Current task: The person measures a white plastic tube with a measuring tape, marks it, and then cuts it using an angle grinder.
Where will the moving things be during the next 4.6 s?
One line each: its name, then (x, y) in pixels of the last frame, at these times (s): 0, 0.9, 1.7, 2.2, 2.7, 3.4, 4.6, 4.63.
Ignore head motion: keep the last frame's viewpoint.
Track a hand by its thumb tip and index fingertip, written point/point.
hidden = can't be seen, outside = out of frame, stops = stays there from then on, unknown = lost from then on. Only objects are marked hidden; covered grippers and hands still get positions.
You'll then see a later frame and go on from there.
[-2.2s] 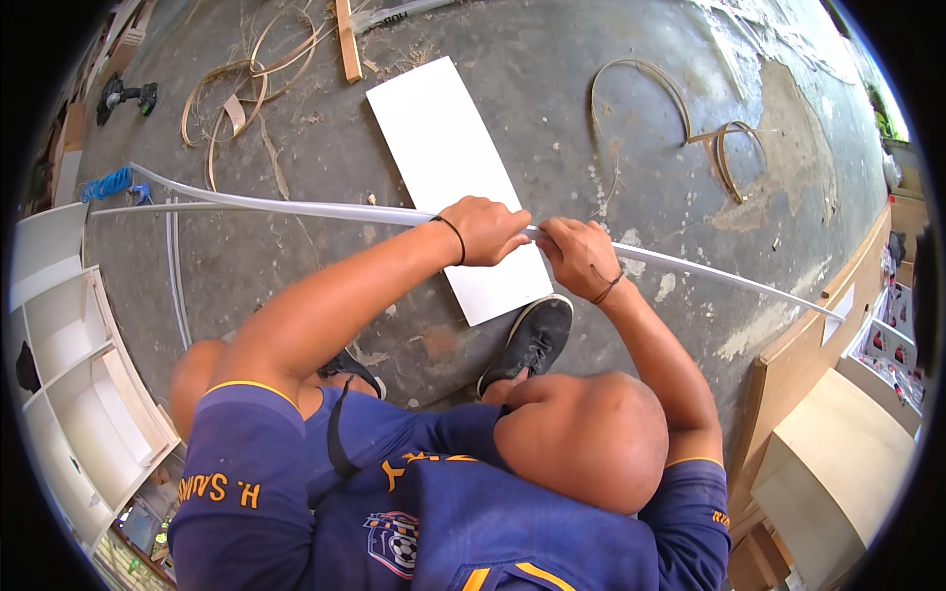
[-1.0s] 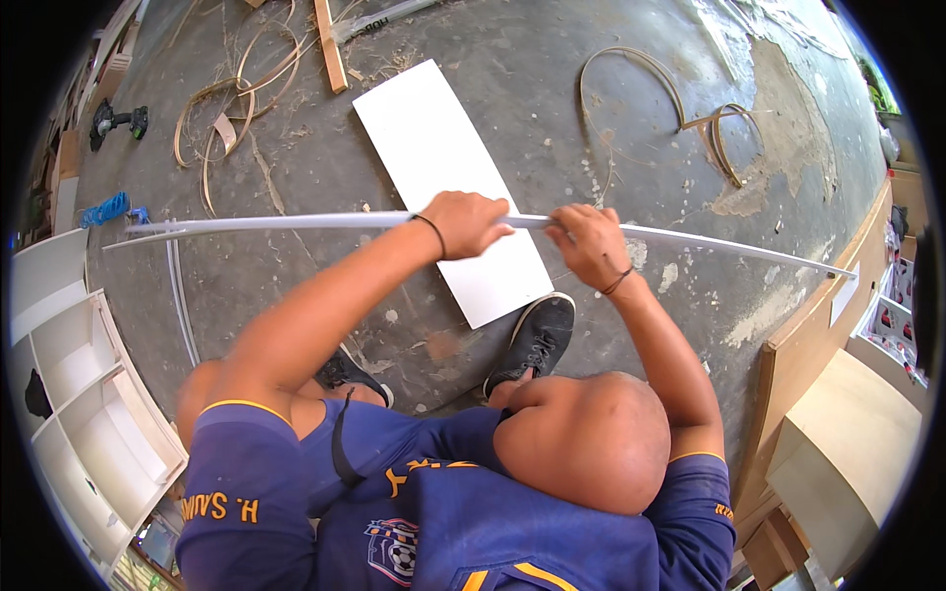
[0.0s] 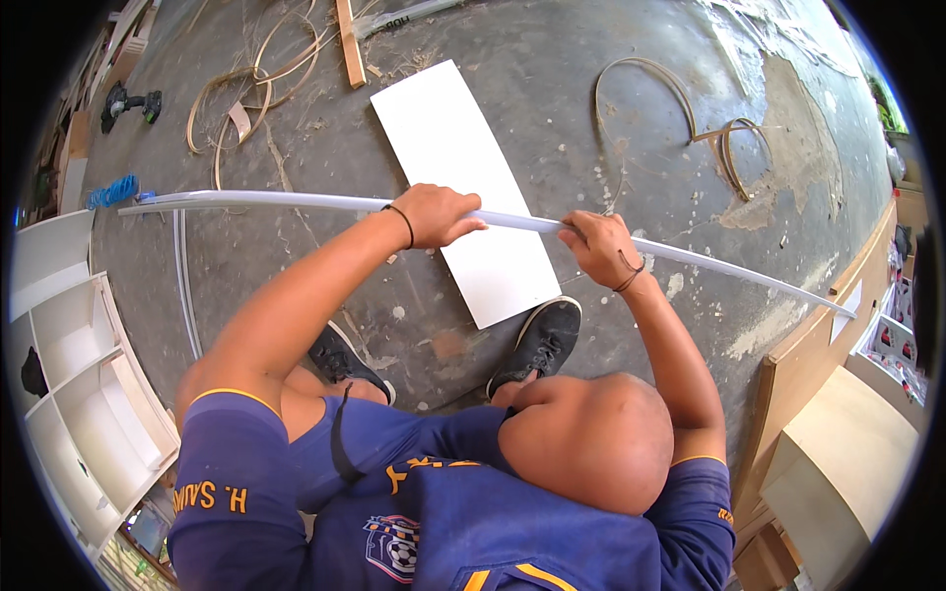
left hand: (482, 225)/(463, 214) (513, 240)/(494, 232) (519, 240)/(504, 230) (501, 230)/(480, 224) (513, 241)/(496, 233) (503, 231)/(483, 224) (489, 232)/(469, 226) (489, 233)/(469, 228)
right hand: (559, 236)/(565, 231) (531, 242)/(539, 239) (538, 239)/(541, 234) (535, 234)/(545, 229) (530, 238)/(533, 236) (547, 229)/(549, 223) (517, 232)/(527, 229) (517, 234)/(527, 231)

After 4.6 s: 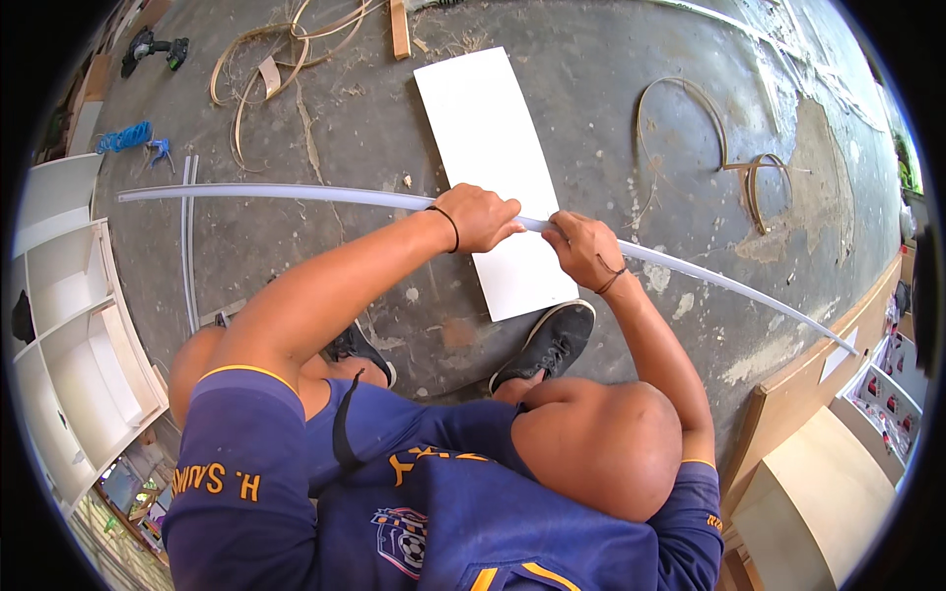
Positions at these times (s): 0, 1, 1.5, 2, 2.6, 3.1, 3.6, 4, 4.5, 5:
long white plastic tube: (534, 225) (529, 218) (443, 214) (426, 238) (406, 233) (403, 237) (405, 239) (405, 216) (394, 238) (395, 225)
left hand: (519, 229)/(499, 219) (511, 220)/(492, 214) (408, 222)/(396, 218) (411, 241)/(401, 240) (387, 238)/(376, 235) (393, 246)/(385, 242) (393, 245)/(385, 243) (360, 226)/(353, 224) (374, 244)/(364, 243) (365, 234)/(358, 233)
right hand: (548, 233)/(557, 232) (543, 223)/(551, 220) (462, 216)/(478, 218) (441, 241)/(451, 237) (417, 236)/(425, 232) (407, 244)/(411, 237) (414, 244)/(419, 237) (429, 221)/(436, 215) (402, 240)/(412, 236) (406, 230)/(410, 222)

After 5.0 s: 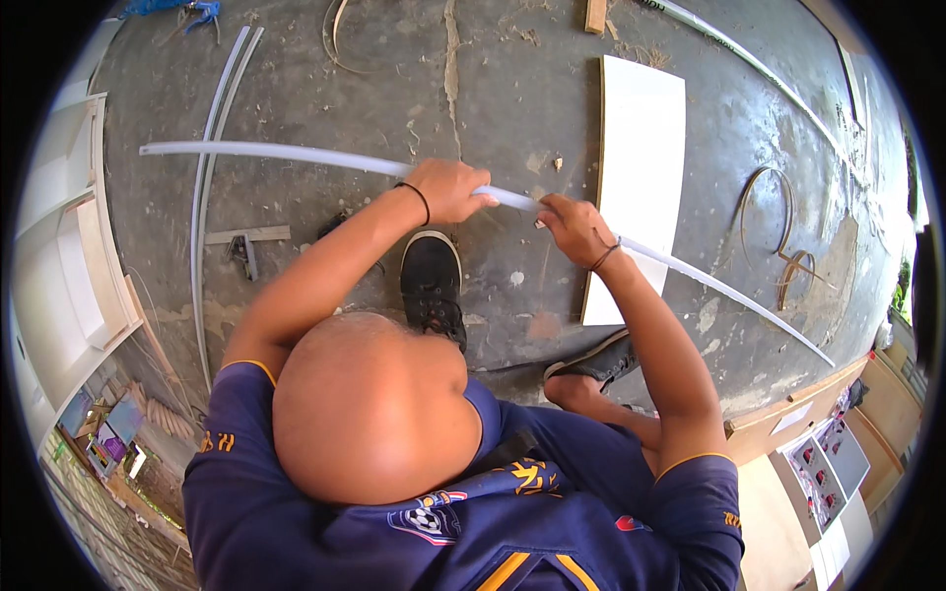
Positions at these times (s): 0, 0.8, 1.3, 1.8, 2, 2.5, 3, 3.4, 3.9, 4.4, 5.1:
long white plastic tube: (529, 204) (539, 222) (550, 230) (561, 229) (567, 236) (562, 209) (594, 244) (607, 249) (608, 253) (619, 252) (614, 245)
left hand: (495, 202)/(478, 194) (504, 222)/(489, 212) (510, 228)/(495, 218) (511, 223)/(495, 214) (511, 225)/(494, 216) (491, 197)/(475, 188) (498, 219)/(481, 209) (504, 220)/(485, 213) (505, 226)/(483, 221) (500, 218)/(481, 210) (506, 217)/(488, 209)
right hand: (541, 214)/(541, 205) (521, 222)/(520, 215) (530, 229)/(530, 221) (535, 226)/(533, 216) (536, 229)/(537, 221) (570, 217)/(572, 210) (524, 222)/(532, 218) (531, 225)/(534, 218) (527, 231)/(531, 226) (548, 228)/(551, 223) (528, 220)/(533, 216)

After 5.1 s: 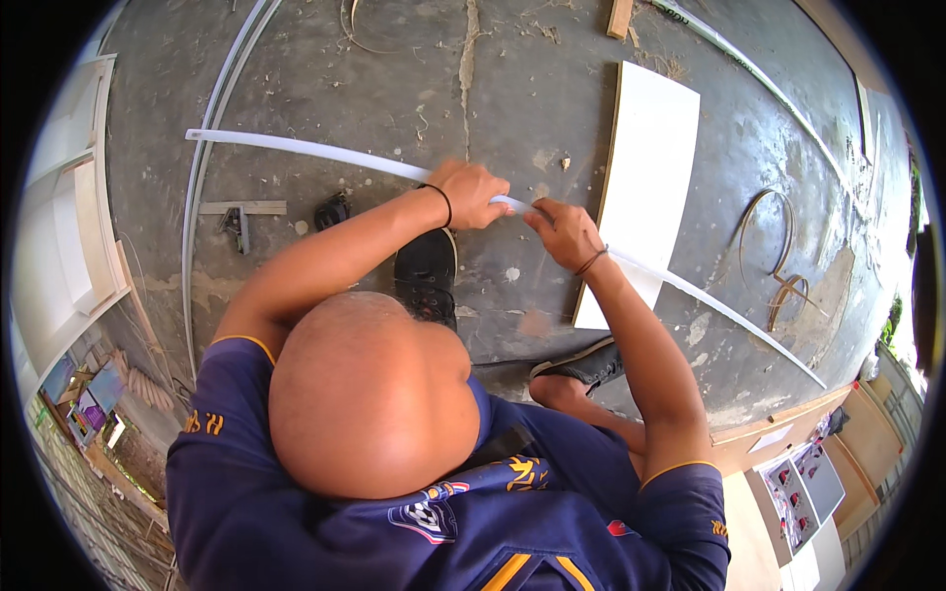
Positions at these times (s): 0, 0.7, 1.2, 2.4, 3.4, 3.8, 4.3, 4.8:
long white plastic tube: (613, 250) (607, 258) (612, 246) (621, 258) (633, 275) (644, 280) (640, 268) (640, 261)
left hand: (507, 211)/(490, 202) (493, 222)/(490, 213) (488, 201)/(477, 197) (502, 212)/(483, 209) (493, 222)/(477, 217) (488, 222)/(473, 216) (498, 214)/(486, 205) (496, 207)/(484, 200)
right hand: (529, 217)/(534, 214) (516, 226)/(520, 219) (533, 216)/(539, 214) (526, 220)/(531, 230) (530, 233)/(532, 233) (538, 240)/(541, 238) (540, 223)/(543, 221) (533, 215)/(537, 216)

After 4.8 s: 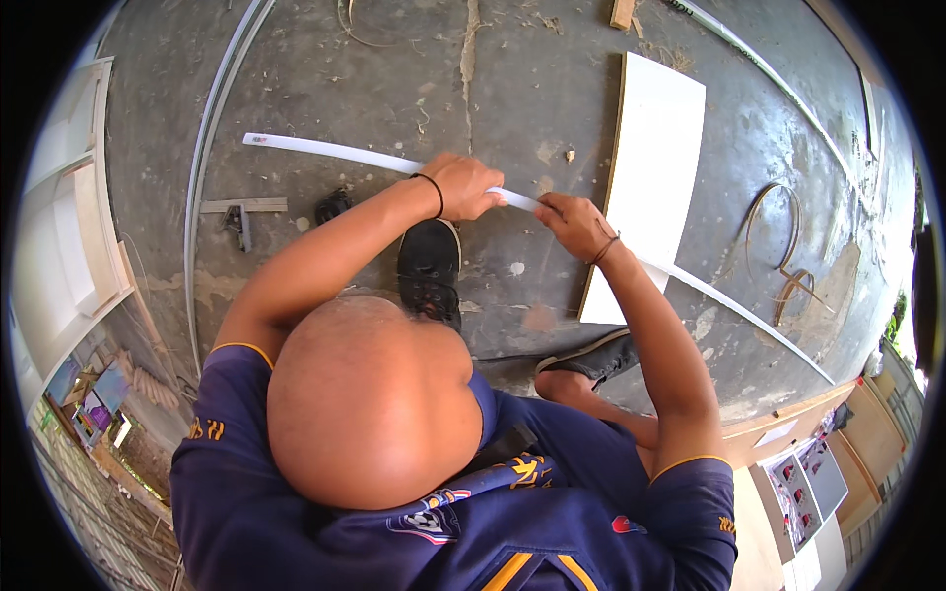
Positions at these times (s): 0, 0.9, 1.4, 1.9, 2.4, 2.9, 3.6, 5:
long white plastic tube: (647, 256) (669, 270) (656, 274) (667, 264) (675, 263) (677, 269) (684, 265) (684, 278)
right hand: (539, 209)/(543, 209) (555, 217)/(556, 217) (520, 218)/(522, 211) (530, 210)/(536, 203) (550, 208)/(555, 202) (539, 206)/(544, 205) (540, 201)/(546, 198) (507, 211)/(512, 204)

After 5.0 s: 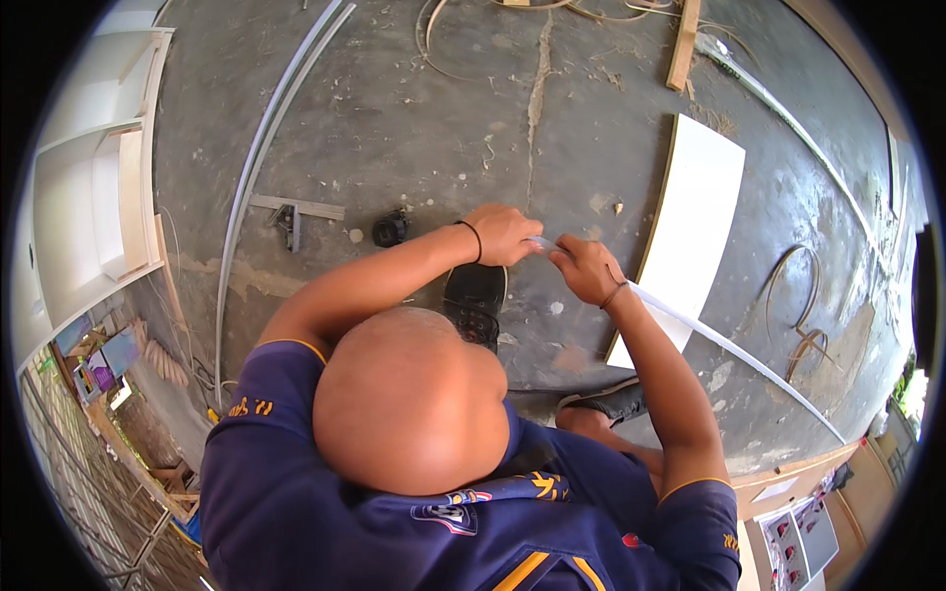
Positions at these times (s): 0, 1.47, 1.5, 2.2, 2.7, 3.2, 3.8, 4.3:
long white plastic tube: (707, 331) (669, 260) (668, 257) (654, 274) (654, 274) (654, 274) (687, 282) (653, 207)
black measuring tape: (390, 229) (390, 229) (390, 229) (425, 218) (505, 221) (596, 217) (551, 228) (530, 159)
left hand: (536, 247)/(525, 239) (350, 135)/(338, 124) (361, 152)/(347, 138) (432, 209)/(443, 198) (511, 215)/(517, 212) (595, 246)/(592, 218) (541, 244)/(540, 216) (522, 181)/(521, 157)
right hand: (555, 253)/(560, 246) (589, 218)/(590, 200) (582, 213)/(582, 194) (722, 262)/(720, 220) unknown

